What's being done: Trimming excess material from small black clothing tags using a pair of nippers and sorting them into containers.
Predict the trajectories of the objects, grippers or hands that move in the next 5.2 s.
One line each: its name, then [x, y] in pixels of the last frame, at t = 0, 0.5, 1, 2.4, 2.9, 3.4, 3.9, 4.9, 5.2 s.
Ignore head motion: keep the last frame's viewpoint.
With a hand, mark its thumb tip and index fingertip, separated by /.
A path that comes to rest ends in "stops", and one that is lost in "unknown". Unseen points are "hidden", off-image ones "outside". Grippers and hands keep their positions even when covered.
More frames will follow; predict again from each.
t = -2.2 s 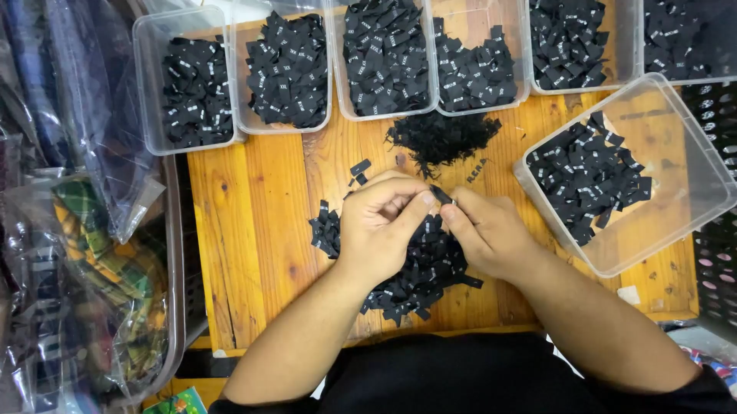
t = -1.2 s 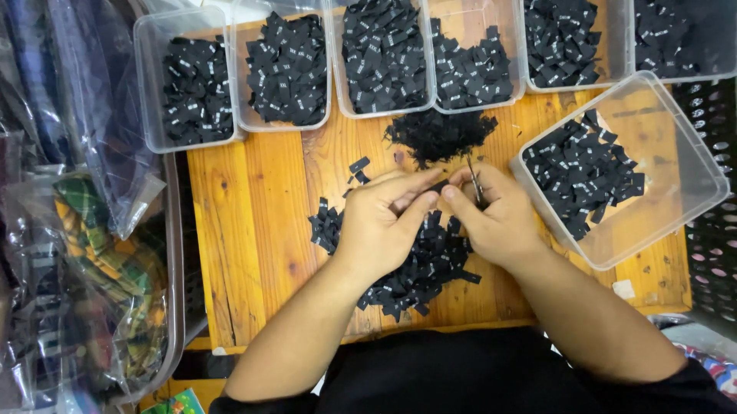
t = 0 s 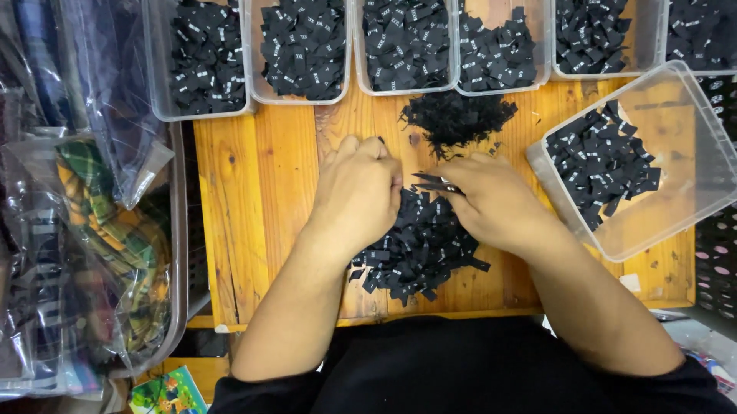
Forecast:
black thread nippers: [438, 184] [434, 175] [438, 186] [513, 149] [517, 150] [639, 169] [553, 182] [490, 156] [509, 145]
small black clothing tag: hidden hidden [395, 162] [451, 160] [456, 162] hidden hidden hidden hidden
small black clothing tag: [380, 140] [380, 140] [380, 140] [380, 140] [380, 140] [373, 144] [395, 140] [442, 158] [453, 154]
left hand: [393, 191]/[393, 191] [394, 192]/[395, 194] [392, 156]/[394, 154] [442, 170]/[449, 164] [428, 161]/[446, 155] [371, 151]/[365, 131] [392, 147]/[394, 145] [439, 161]/[443, 149] [442, 168]/[448, 145]
right hand: [449, 188]/[432, 182] [453, 183]/[434, 177] [446, 193]/[440, 198] [462, 152]/[461, 148] [461, 156]/[463, 151] [624, 154]/[634, 148] [526, 171]/[523, 134] [452, 165]/[454, 150] [467, 150]/[471, 145]

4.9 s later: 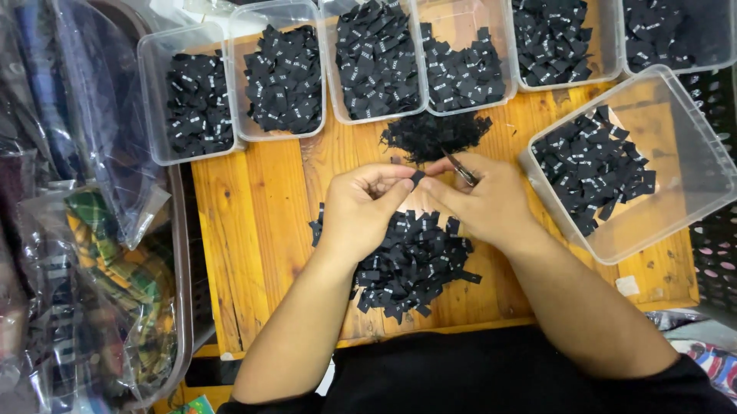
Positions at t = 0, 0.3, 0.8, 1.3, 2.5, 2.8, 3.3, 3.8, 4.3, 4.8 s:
black thread nippers: [462, 171] [478, 160] [494, 151] [490, 151] [445, 173] [437, 177] [434, 176] [433, 176] [429, 174] [453, 163]
small black clothing tag: [417, 177] [427, 172] [443, 164] [441, 161] [429, 166] [428, 168] [426, 168] [425, 170] [420, 170] [423, 163]
left hand: [412, 181]/[414, 169] [415, 187]/[418, 165] [440, 170]/[441, 162] [433, 163]/[437, 158] [422, 170]/[426, 158] [424, 169]/[427, 161] [425, 171]/[428, 166] [424, 173]/[425, 166] [420, 172]/[421, 169] [420, 170]/[423, 158]
right hand: [427, 183]/[427, 168] [439, 167]/[442, 162] [448, 156]/[452, 154] [456, 159]/[453, 144] [454, 182]/[441, 209] [442, 185]/[434, 205] [444, 183]/[440, 209] [441, 184]/[438, 211] [441, 180]/[442, 211] [464, 166]/[453, 198]

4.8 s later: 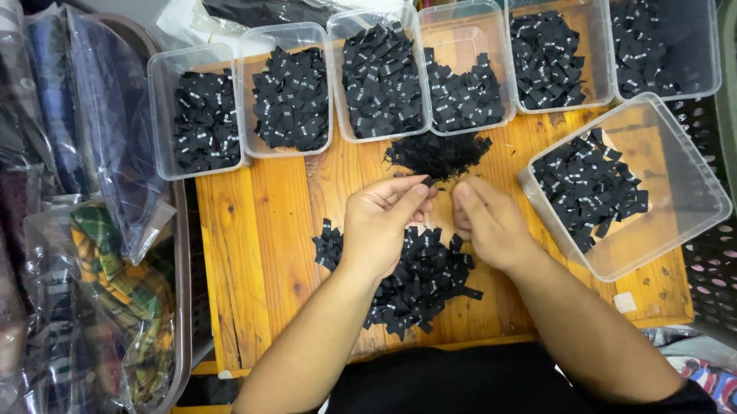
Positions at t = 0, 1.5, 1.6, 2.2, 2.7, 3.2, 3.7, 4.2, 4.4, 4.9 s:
black thread nippers: [456, 182] [560, 187] [544, 184] [504, 185] [434, 218] [409, 205] [461, 168] [465, 174] stops
clear square plastic tub of tags: [624, 186] [624, 186] [618, 184] [588, 181] stops
small black clothing tag: hidden [366, 209] [366, 209] [366, 209] [365, 213] [376, 223] [390, 214] [403, 206] [408, 203] [409, 192]
left hand: [426, 189]/[428, 177] [344, 212]/[359, 205] [345, 219]/[358, 207] [350, 217]/[355, 218] [351, 214]/[367, 205] [370, 231]/[382, 205] [386, 205]/[393, 196] [382, 220]/[390, 229] [386, 213]/[398, 210] [388, 224]/[402, 218]
right hand: [467, 185]/[456, 216] [528, 178]/[555, 187] [522, 180]/[548, 199] [518, 201]/[525, 209] [419, 227]/[407, 191] [389, 216]/[387, 204] [432, 175]/[430, 169] stops

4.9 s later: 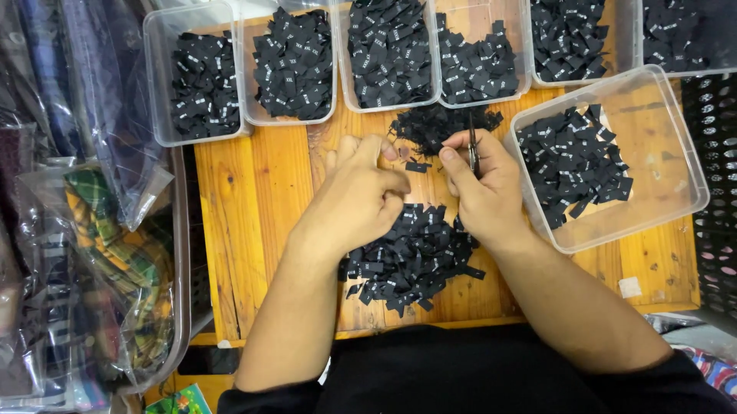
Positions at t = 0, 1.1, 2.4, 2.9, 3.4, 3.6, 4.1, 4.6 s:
black thread nippers: [473, 149] [433, 162] [432, 163] [442, 158] [462, 158] [464, 158] [471, 150] [454, 151]
small black clothing tag: [417, 167] [409, 185] [407, 197] stops
small black clothing tag: hidden hidden [409, 156] [413, 147] [427, 161] [427, 164] [411, 156] [408, 152]
left hand: [393, 200]/[408, 195] [386, 216]/[408, 205] [384, 186]/[397, 169] [389, 175]/[401, 148] [425, 169]/[421, 151] [421, 164]/[422, 151] [407, 157]/[405, 154] [407, 158]/[400, 147]
right hand: [447, 150]/[443, 147] [426, 162]/[423, 161] [425, 164]/[421, 160] [431, 156]/[429, 151] [436, 170]/[433, 163] [436, 168]/[432, 163] [448, 159]/[438, 158] [469, 154]/[437, 157]

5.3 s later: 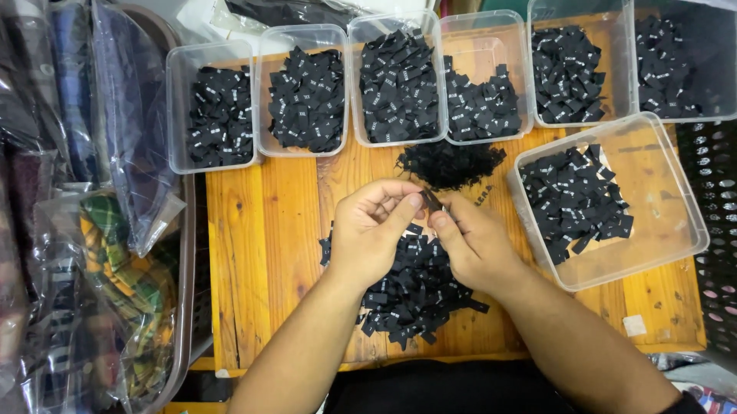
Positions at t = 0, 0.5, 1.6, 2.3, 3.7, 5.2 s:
black thread nippers: [432, 201] [431, 203] [429, 197] [433, 191] [446, 186] [473, 202]
small black clothing tag: [421, 198] [422, 201] [420, 193] [419, 192] [418, 188] [436, 200]
left hand: [417, 196]/[421, 188] [417, 201]/[417, 191] [419, 195]/[419, 189] [416, 192]/[417, 187] [419, 195]/[420, 180] [432, 205]/[431, 189]
right hand: [438, 208]/[424, 220] [439, 210]/[432, 225] [438, 203]/[432, 225] [447, 199]/[439, 232] [458, 191]/[436, 208] [445, 202]/[444, 197]

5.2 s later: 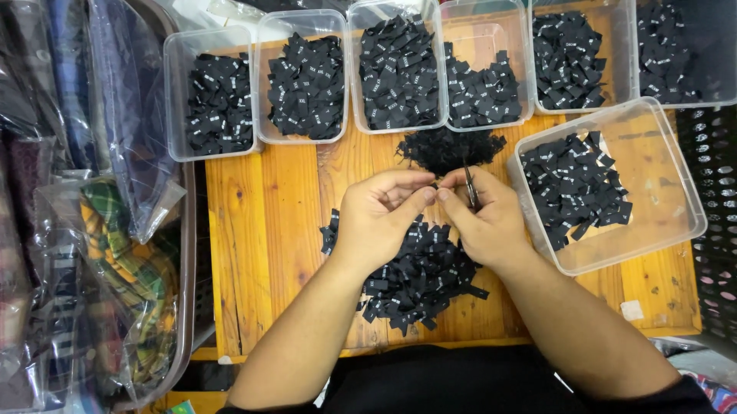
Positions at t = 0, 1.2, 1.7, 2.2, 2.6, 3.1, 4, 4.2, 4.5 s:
black thread nippers: [471, 189] [431, 188] [431, 188] [431, 188] [429, 187] [431, 178] [447, 181] [445, 185] [440, 177]
small black clothing tag: [434, 186] [422, 185] [422, 184] [422, 185] [421, 184] [414, 177] [403, 167] [409, 171] [415, 169]
left hand: [430, 191]/[429, 175] [417, 185]/[421, 178] [417, 186]/[421, 178] [418, 187]/[422, 180] [418, 186]/[422, 181] [411, 180]/[414, 174] [396, 174]/[402, 156] [404, 178]/[411, 161] [410, 175]/[413, 159]
right hand: [443, 189]/[442, 184] [436, 197]/[433, 216] [439, 196]/[436, 219] [441, 194]/[440, 221] [439, 192]/[442, 224] [439, 185]/[438, 219] [442, 191]/[438, 154] [439, 195]/[431, 177] [443, 193]/[432, 151]

